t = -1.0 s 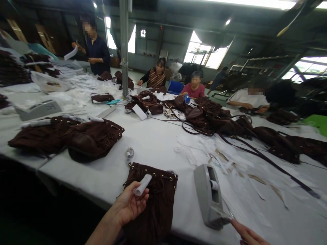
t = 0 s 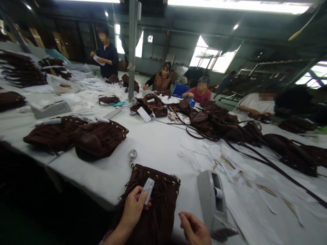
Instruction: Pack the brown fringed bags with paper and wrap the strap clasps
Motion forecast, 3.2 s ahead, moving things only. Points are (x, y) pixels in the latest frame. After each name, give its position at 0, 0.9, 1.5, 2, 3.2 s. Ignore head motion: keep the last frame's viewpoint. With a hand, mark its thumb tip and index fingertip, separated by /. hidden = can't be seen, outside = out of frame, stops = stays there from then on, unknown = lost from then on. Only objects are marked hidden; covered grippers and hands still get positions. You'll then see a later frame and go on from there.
brown fringed bag: (152, 204) (152, 204) (152, 204) (152, 204) (156, 190)
left hand: (148, 189)/(148, 193) (147, 194)/(149, 197) (149, 189)/(149, 196) (147, 187)/(148, 194) (134, 178)/(127, 170)
right hand: (182, 214)/(179, 215) (148, 190)/(151, 199) (148, 187)/(154, 187) (155, 192)/(157, 182) (181, 177)/(176, 184)

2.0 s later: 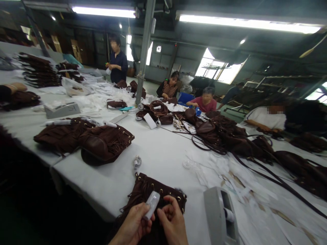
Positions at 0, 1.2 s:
brown fringed bag: (155, 212) (159, 204)
left hand: (152, 201)/(151, 209) (138, 189)/(130, 179)
right hand: (159, 207)/(161, 197) (187, 192)/(181, 200)

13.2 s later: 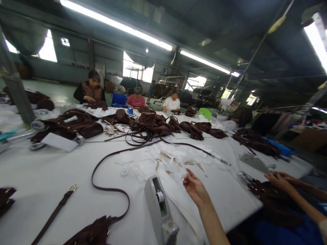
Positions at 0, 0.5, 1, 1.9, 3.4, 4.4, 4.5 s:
translucent white paper sleeve: (184, 176) outside outside outside (88, 191) (92, 190) (93, 189)

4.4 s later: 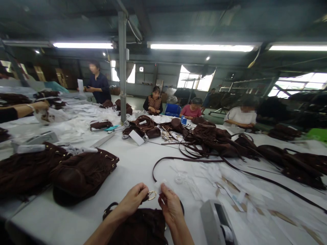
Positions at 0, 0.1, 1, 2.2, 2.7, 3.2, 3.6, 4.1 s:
translucent white paper sleeve: (161, 186) (162, 186) (157, 188) (154, 183) (155, 182) (152, 182) (152, 183) (151, 180)
left hand: (149, 188)/(147, 194) (149, 186)/(146, 192) (150, 185)/(149, 189) (144, 187)/(142, 192) (146, 188)/(146, 182) (145, 185)/(146, 187) (145, 189)/(145, 193) (145, 186)/(145, 184)
right hand: (162, 184)/(163, 187) (162, 184)/(163, 187) (161, 184)/(158, 189) (153, 182)/(154, 187) (155, 181)/(152, 185) (150, 188)/(152, 186) (151, 189)/(149, 193) (149, 189)/(146, 192)

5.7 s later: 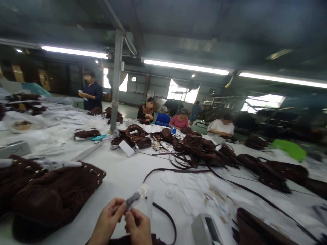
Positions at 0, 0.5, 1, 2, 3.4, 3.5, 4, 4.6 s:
translucent white paper sleeve: (141, 199) (146, 190) (138, 187) (109, 213) (121, 212) (120, 212) (129, 217) (125, 206)
right hand: (128, 208)/(124, 215) (130, 196)/(133, 198) (124, 193)/(124, 204) (99, 237)/(94, 229) (148, 183)/(142, 187) (146, 183)/(140, 187) (136, 227)/(134, 204) (127, 203)/(129, 202)

